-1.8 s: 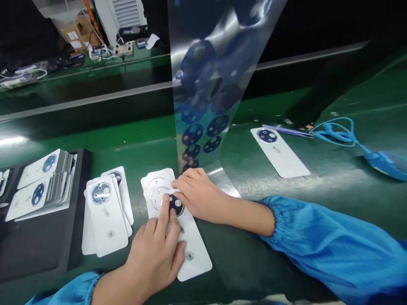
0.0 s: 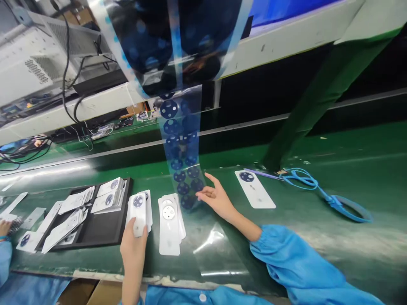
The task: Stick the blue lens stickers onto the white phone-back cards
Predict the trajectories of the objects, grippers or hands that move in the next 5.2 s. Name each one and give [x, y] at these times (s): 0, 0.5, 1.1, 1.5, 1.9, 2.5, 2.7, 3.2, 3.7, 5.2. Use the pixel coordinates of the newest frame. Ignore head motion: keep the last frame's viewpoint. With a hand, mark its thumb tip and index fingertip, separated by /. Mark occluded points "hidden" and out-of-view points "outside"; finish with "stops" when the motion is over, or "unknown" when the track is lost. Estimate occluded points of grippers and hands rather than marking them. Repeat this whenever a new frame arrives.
blue lens sticker: hidden [184, 194] [182, 199] [156, 202] [162, 201] [162, 202] [163, 203] [164, 200] [165, 200] [169, 204]
clear film strip of blue stickers: [181, 144] [187, 140] [206, 178] stops
left hand: [145, 227]/[134, 221] [181, 208]/[179, 195] [187, 226]/[181, 197] [178, 242]/[178, 228] [181, 244]/[180, 229] [184, 249]/[182, 230] [183, 248]/[182, 230] [184, 250]/[183, 232] [184, 250]/[183, 231] [180, 243]/[182, 228]
right hand: [198, 193]/[204, 174] [199, 202]/[197, 192] [196, 210]/[190, 215] [165, 207]/[168, 200] [173, 206]/[174, 206] [173, 208]/[175, 202] [174, 208]/[176, 203] [174, 207]/[176, 202] [174, 207]/[177, 204] [170, 204]/[182, 208]

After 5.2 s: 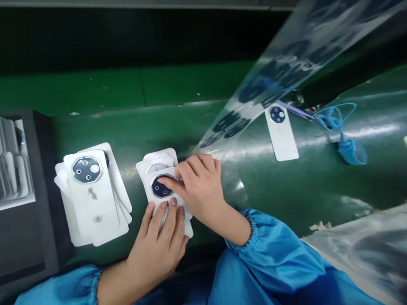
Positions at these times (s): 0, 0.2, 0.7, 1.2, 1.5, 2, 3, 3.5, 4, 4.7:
white phone-back card: [170, 204] [170, 204] [165, 206] [156, 224] [88, 219] [87, 199] stops
blue lens sticker: [163, 186] [163, 185] [161, 186] [155, 201] [70, 194] [68, 172] stops
blue lens sticker: hidden hidden hidden hidden hidden [215, 191] [292, 215] [305, 272] [258, 259] [155, 179]
clear film strip of blue stickers: [280, 76] [280, 76] [280, 76] [280, 76] hidden hidden hidden hidden [273, 125] [273, 125]
left hand: [184, 232]/[183, 210] [183, 234]/[183, 211] [184, 235]/[176, 218] [167, 253]/[163, 240] [118, 256]/[89, 244] [189, 214]/[146, 185] [239, 218]/[310, 180] unknown
right hand: [159, 177]/[179, 178] [165, 173]/[175, 176] [206, 180]/[197, 173] [258, 137]/[249, 120] [261, 145]/[246, 126] [273, 195]/[264, 156] [348, 247]/[315, 238] unknown

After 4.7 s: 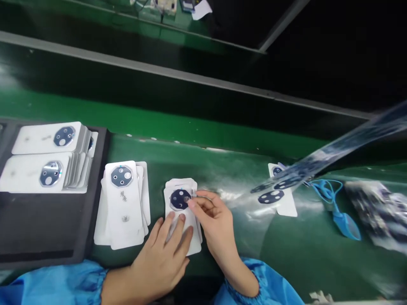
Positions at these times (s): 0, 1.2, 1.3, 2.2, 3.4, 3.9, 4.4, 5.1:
white phone-back card: [182, 220] [182, 220] [182, 220] [182, 220] [182, 220] [182, 220] [182, 220] [174, 218]
left hand: [190, 258]/[192, 230] [186, 253]/[190, 231] [187, 253]/[190, 231] [186, 253]/[190, 231] [188, 250]/[190, 233] [190, 253]/[191, 234] [188, 253]/[192, 230] [184, 247]/[179, 238]
right hand: [190, 199]/[196, 194] [188, 200]/[195, 195] [188, 200]/[195, 195] [188, 199]/[195, 195] [184, 196]/[185, 194] [183, 200]/[188, 193] [195, 189]/[191, 180] [282, 276]/[344, 255]

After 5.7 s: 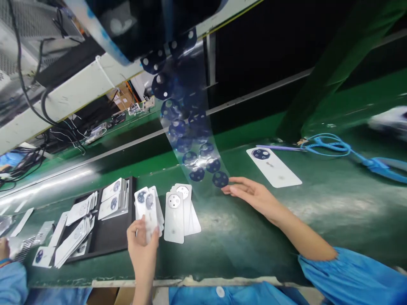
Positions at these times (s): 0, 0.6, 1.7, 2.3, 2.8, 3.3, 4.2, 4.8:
white phone-back card: [151, 216] [146, 209] stops
white phone-back card: [174, 218] [174, 218] [174, 218] [183, 219] [187, 226] stops
blue lens sticker: [149, 201] [142, 195] stops
blue lens sticker: [220, 179] [217, 190] [230, 198] [186, 197] [173, 206] [177, 209] stops
clear film strip of blue stickers: [184, 114] [182, 116] [171, 118] [187, 171] stops
left hand: [152, 226]/[145, 228] [190, 209]/[170, 190] [209, 202]/[193, 180] [195, 245]/[189, 221] [197, 252]/[193, 230] [195, 250]/[191, 235] [194, 247]/[192, 235] [192, 244]/[192, 235]
right hand: [228, 187]/[225, 181] [224, 199]/[226, 201] [241, 202]/[233, 204] [187, 197]/[191, 197] [171, 200]/[178, 203] [177, 205]/[181, 207] stops

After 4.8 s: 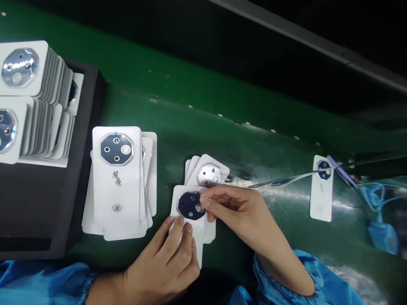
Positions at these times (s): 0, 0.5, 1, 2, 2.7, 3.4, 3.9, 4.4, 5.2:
white phone-back card: [187, 226] [187, 226] [187, 226] [187, 226] [188, 235] [131, 235] [109, 189] [118, 194] hidden
blue lens sticker: [191, 205] [191, 205] [192, 203] [191, 201] [193, 205] [146, 206] [106, 164] [124, 176] hidden
stack of white phone-back cards: [120, 184] [120, 184] [120, 184] [120, 184] [120, 184] [120, 184] [113, 187] [118, 194] [127, 252]
left hand: [191, 259]/[193, 244] [190, 260]/[192, 243] [188, 258]/[192, 243] [194, 268]/[195, 242] [202, 285]/[195, 255] [150, 274]/[100, 291] [146, 206]/[124, 196] [136, 218]/[127, 209] [132, 271]/outside
right hand: [200, 200]/[200, 204] [199, 199]/[198, 203] [200, 199]/[199, 202] [197, 196]/[206, 192] [252, 216]/[235, 211] [341, 199]/[319, 173] unknown

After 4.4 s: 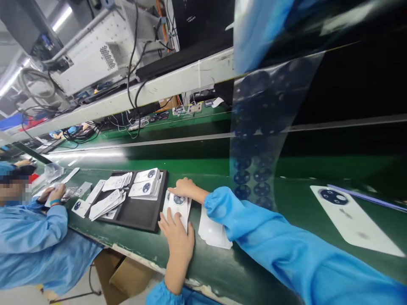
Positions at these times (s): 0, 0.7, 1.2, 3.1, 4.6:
stack of white phone-back cards: [176, 213] [181, 218] [204, 263] [181, 244] [141, 210]
left hand: [184, 223]/[180, 216] [181, 229]/[161, 216] [203, 266]/[193, 244] [203, 263]/[213, 251] [138, 214]/[150, 198]
right hand: [173, 190]/[176, 185] [178, 221]/[181, 212] [206, 269]/[217, 257] [197, 259]/[201, 226] [195, 235]/[192, 233]

